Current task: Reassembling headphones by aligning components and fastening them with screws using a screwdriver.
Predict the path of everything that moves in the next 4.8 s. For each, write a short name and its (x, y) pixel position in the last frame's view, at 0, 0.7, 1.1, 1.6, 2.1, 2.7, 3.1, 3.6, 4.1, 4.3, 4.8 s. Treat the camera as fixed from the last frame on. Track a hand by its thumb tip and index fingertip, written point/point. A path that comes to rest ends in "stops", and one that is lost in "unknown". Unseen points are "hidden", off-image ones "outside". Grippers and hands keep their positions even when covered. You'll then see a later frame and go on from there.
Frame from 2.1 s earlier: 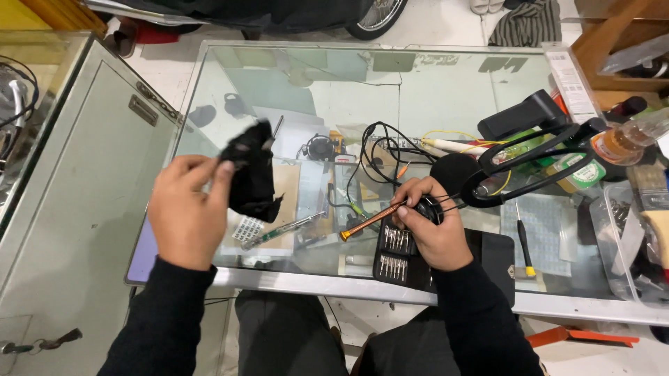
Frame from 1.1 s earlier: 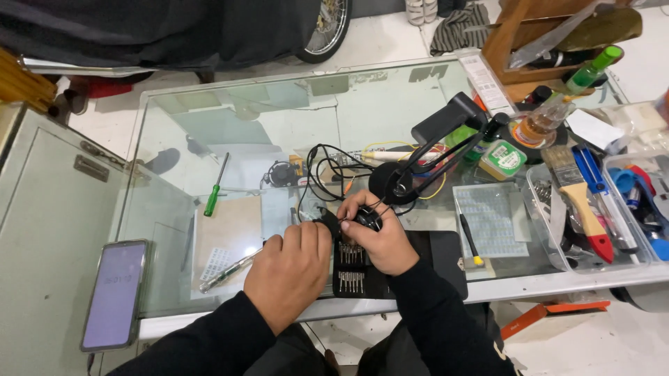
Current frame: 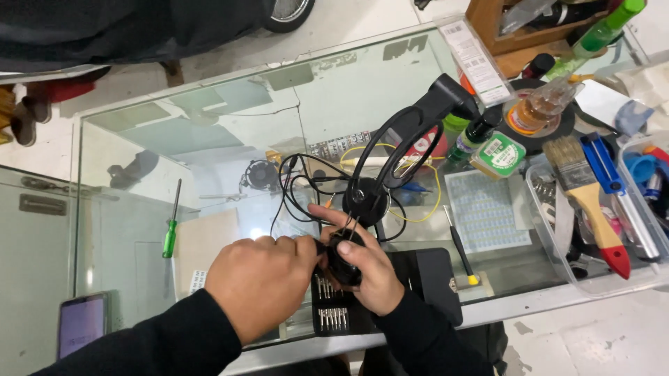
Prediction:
black cloth: (320, 251) (291, 290) (294, 271) (310, 268) (283, 348) (265, 298) (274, 299) (287, 315) (273, 314) (275, 318) (273, 329)
copper precision screwdriver: hidden hidden hidden hidden hidden hidden hidden (298, 302) (295, 311) (294, 315) (290, 325)
black headphones: (368, 198) (389, 217) (355, 214) (374, 214) (391, 268) (351, 228) (361, 238) (377, 258) (343, 271) stops
left hand: (302, 259)/(293, 263) (293, 292)/(281, 284) (287, 284)/(283, 275) (305, 284)/(290, 288) (287, 328)/(300, 328) (265, 314)/(262, 312) (275, 312)/(268, 311) (289, 307)/(286, 319) (267, 338)/(263, 327) (256, 326)/(260, 330) (287, 339)/(279, 331)
right hand: (343, 243)/(316, 207) (342, 276)/(305, 229) (337, 270)/(293, 231) (341, 300)/(301, 256) (312, 345)/(285, 326) (314, 319)/(286, 278) (304, 329)/(273, 252) (305, 321)/(261, 275) (282, 329)/(264, 268) (287, 327)/(264, 267) (286, 338)/(267, 273)

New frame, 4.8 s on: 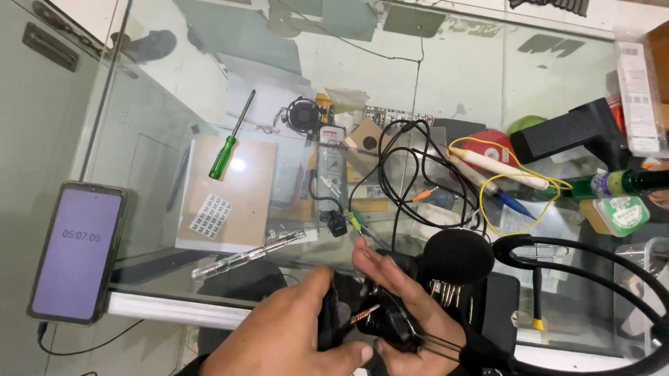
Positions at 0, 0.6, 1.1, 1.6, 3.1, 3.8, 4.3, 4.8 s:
black cloth: (337, 310) (357, 300) (364, 293) (331, 324) (253, 178) (227, 178) stops
copper precision screwdriver: (362, 314) hidden hidden hidden (369, 268) (366, 321) (355, 334) (344, 318)
black headphones: (497, 303) (497, 301) (508, 296) (517, 305) (490, 257) (497, 282) (474, 294) (475, 298)
left hand: (359, 331)/(343, 315) (342, 330)/(331, 324) (349, 296)/(352, 297) (365, 320)/(350, 335) (190, 172)/(202, 182) (334, 340)/(336, 349) (344, 344)/(333, 351) (345, 338)/(330, 310)
right hand: (374, 336)/(383, 259) (377, 332)/(379, 249) (386, 325)/(386, 235) (388, 348)/(373, 284) (389, 274)/(391, 263) (415, 295)/(388, 252) (419, 332)/(390, 264) (404, 333)/(379, 259)

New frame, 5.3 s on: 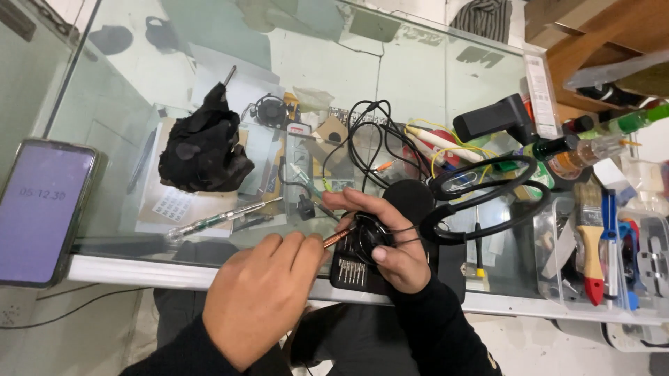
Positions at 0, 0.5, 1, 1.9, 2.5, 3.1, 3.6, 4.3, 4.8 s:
copper precision screwdriver: (332, 240) (342, 235) (340, 231) (323, 243) (248, 315) (263, 243) (228, 210) (235, 231) (235, 231)
black headphones: (434, 209) (448, 211) (459, 213) (471, 218) (439, 201) (441, 205) (454, 204) (458, 210) (449, 204)
left hand: (321, 248)/(308, 254) (323, 247)/(316, 253) (334, 236)/(325, 256) (324, 229)/(320, 264) (242, 325)/(252, 336) (242, 259)/(260, 234) (221, 225)/(220, 198) (384, 287)/(361, 218) (377, 271)/(369, 224)
right hand: (371, 253)/(345, 195) (369, 252)/(360, 181) (368, 253)/(367, 175) (393, 254)/(380, 181) (441, 195)/(411, 202) (430, 207)/(400, 210) (425, 206)/(404, 213) (489, 248)/(407, 232) (487, 249)/(408, 225)

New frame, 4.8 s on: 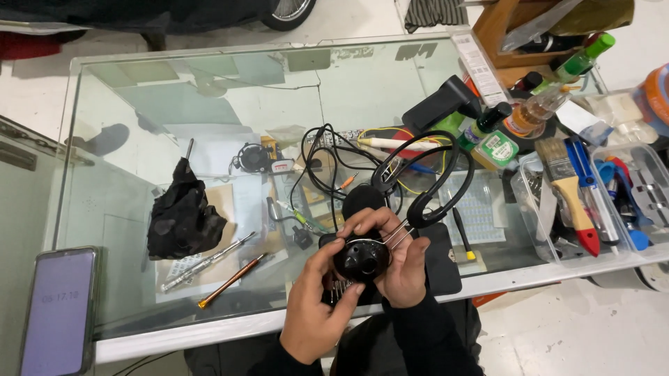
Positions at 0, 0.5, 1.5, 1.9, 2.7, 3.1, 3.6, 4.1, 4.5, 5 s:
black headphones: (397, 207) (398, 209) (339, 183) (338, 180) (269, 221) (269, 151) outside (239, 36) (322, 131) (336, 146)
left hand: (357, 286)/(339, 244) (360, 284)/(339, 243) (299, 266)/(289, 238) (294, 267)/(286, 238) (264, 305)/(268, 256) (231, 236)/(250, 178) (90, 24)/outside (217, 85)/(193, 49) (307, 182)/(265, 132) (321, 197)/(279, 161)
right hand: (427, 243)/(360, 239) (416, 235)/(355, 237) (433, 222)/(417, 221) (347, 219)/(376, 226) (295, 274)/(288, 254) (376, 219)/(356, 188) (370, 228)/(366, 215) (372, 231)/(359, 198) (364, 236)/(351, 224) (364, 236)/(345, 226)

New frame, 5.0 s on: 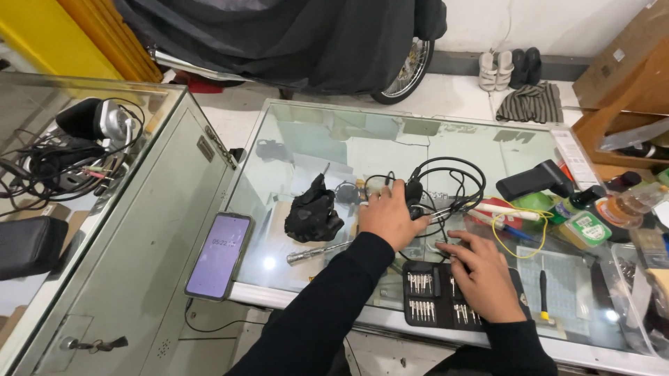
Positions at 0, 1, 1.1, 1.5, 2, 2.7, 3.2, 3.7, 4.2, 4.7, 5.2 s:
black headphones: (439, 190) (431, 151) stops
silver headset with bundled cable: (92, 136) (92, 136) (92, 136) (97, 126) (82, 110) (42, 73) outside (382, 137) (379, 253) (425, 306) (464, 319)
metal tweezers: hidden (496, 228) (488, 234) (476, 235) (467, 231) (467, 232) (478, 241) (496, 247) (525, 258) (585, 279) (585, 279)
left hand: (430, 218)/(401, 186) (441, 160)/(393, 134) (402, 148)/(371, 119) (125, 160)/(75, 139) (84, 142)/(64, 132) (21, 110)/outside (146, 45)/(134, 26) (358, 186)/(344, 166) (373, 236)/(370, 215) (388, 271)/(378, 284) (407, 291)/(405, 291)
right hand: (456, 261)/(440, 249) (497, 252)/(491, 234) (494, 253)/(488, 237) (489, 253)/(485, 239) (488, 254)/(483, 240) (487, 252)/(483, 238) (484, 253)/(480, 238) (482, 256)/(478, 241) (486, 277)/(481, 259) (476, 319)/(445, 286) outside/(493, 292)

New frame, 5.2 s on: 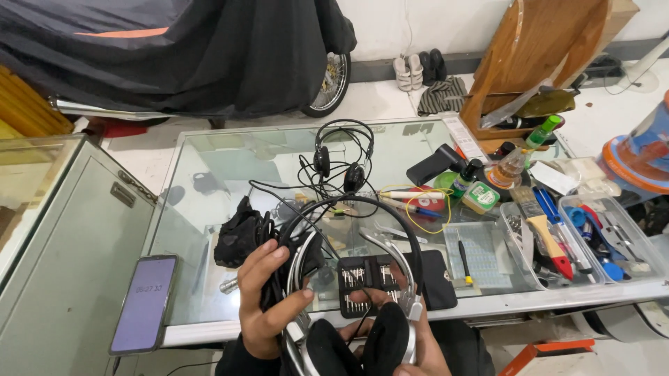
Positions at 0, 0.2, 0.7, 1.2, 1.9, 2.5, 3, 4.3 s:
silver headset with bundled cable: (350, 298) (351, 303) (363, 301) (367, 294) (369, 276) (389, 268) (375, 246) (370, 241)
left hand: (314, 287)/(306, 287) (262, 273)/(271, 240) (312, 276)/(312, 270) (318, 262)/(322, 256) (328, 251)/(338, 237) (337, 277)/(334, 230) (383, 310)/(344, 240) (353, 285)/(340, 234)
right hand: (395, 355)/(390, 268) (394, 357)/(388, 267) (408, 343)/(395, 265) (407, 318)/(389, 262) (423, 287)/(385, 273) (437, 292)/(405, 267) (415, 270)/(389, 245) (385, 272)/(371, 253)

